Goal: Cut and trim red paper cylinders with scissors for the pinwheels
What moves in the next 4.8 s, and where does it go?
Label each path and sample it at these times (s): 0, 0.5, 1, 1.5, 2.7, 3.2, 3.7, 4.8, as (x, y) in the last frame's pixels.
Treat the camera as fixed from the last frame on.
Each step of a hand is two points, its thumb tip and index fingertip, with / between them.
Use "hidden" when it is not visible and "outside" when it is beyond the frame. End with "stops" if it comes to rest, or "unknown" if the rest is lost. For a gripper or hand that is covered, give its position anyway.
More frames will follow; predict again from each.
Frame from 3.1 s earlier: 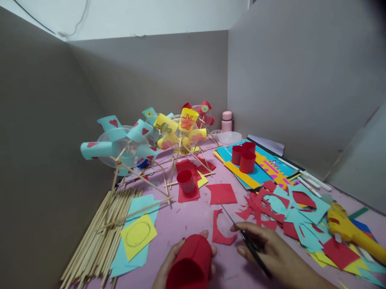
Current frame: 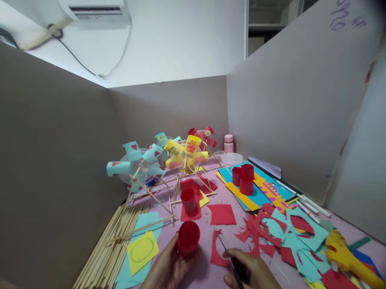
black-handled scissors: (234, 263) (238, 248) (243, 233) (249, 229) hidden hidden (261, 229) (301, 211)
pile of red and blue paper scraps: (280, 234) (280, 234) (280, 234) (280, 234) (280, 234) (280, 234) (280, 234) (272, 228)
left hand: (186, 236)/(188, 235) (180, 234)/(177, 245) (235, 239)/(218, 225) (235, 223)/(236, 236) unknown

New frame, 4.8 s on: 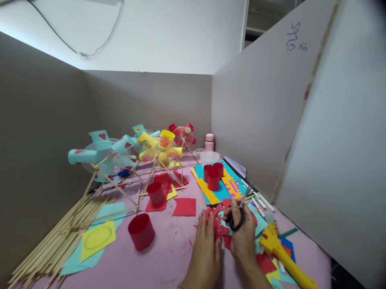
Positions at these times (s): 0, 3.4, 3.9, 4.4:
black-handled scissors: (239, 209) hidden (204, 263) (198, 247)
pile of red and blue paper scraps: (224, 223) (234, 231) stops

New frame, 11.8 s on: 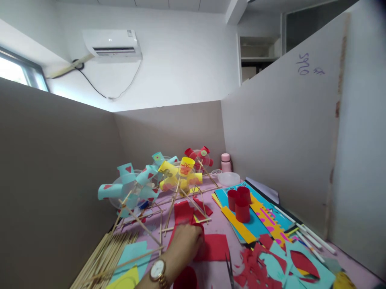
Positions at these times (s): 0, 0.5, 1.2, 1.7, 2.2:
black-handled scissors: hidden hidden outside (241, 288) (266, 269)
red paper cylinder: (198, 234) (176, 244) (157, 269) (159, 275) (159, 275)
left hand: (204, 241)/(201, 244) (174, 241)/(173, 252) outside (205, 281)/(209, 265) (230, 251)/(227, 239)

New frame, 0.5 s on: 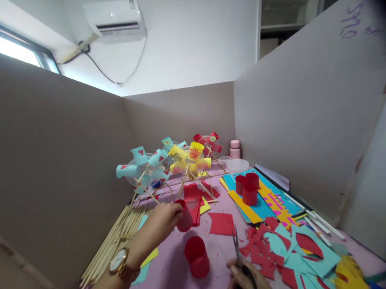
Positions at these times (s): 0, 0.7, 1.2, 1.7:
black-handled scissors: hidden (238, 265) (242, 254) (266, 241)
red paper cylinder: (183, 216) (168, 234) (170, 238) (170, 238)
left hand: (182, 214)/(181, 222) (192, 262)/(197, 252) (210, 246)/(213, 234) (233, 225)/(230, 215)

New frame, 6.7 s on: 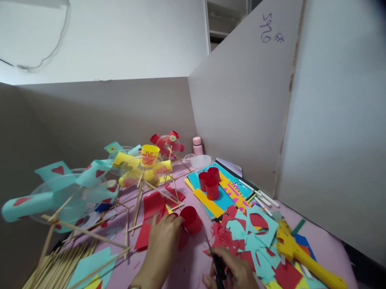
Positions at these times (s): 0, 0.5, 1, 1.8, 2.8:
black-handled scissors: (214, 257) hidden hidden (220, 253) (202, 265)
red paper cylinder: (191, 219) (192, 220) (194, 219) (197, 210) (197, 210)
red paper cylinder: (179, 233) hidden hidden (182, 238) (179, 225)
left hand: (178, 225)/(184, 226) (184, 224)/(190, 215) (190, 216)/(192, 215) (185, 216)/(191, 207) (170, 227)/(175, 222)

